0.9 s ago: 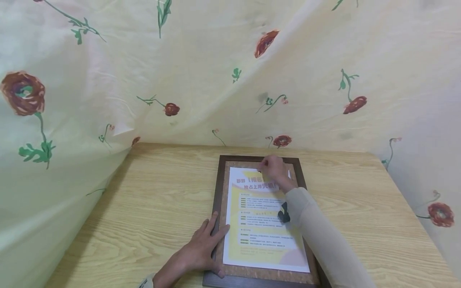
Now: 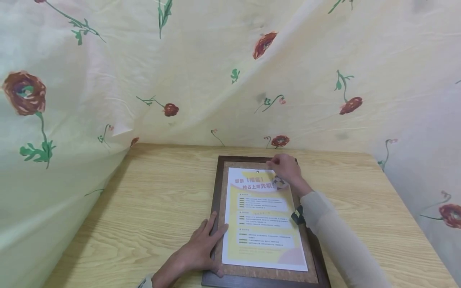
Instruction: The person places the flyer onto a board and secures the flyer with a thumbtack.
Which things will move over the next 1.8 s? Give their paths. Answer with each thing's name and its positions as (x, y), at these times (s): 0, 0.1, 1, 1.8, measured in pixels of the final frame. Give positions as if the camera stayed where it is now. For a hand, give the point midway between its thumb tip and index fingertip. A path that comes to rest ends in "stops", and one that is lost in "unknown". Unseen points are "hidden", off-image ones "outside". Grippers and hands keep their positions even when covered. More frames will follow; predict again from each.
right hand: (276, 164) (277, 164) (286, 170) (299, 175)

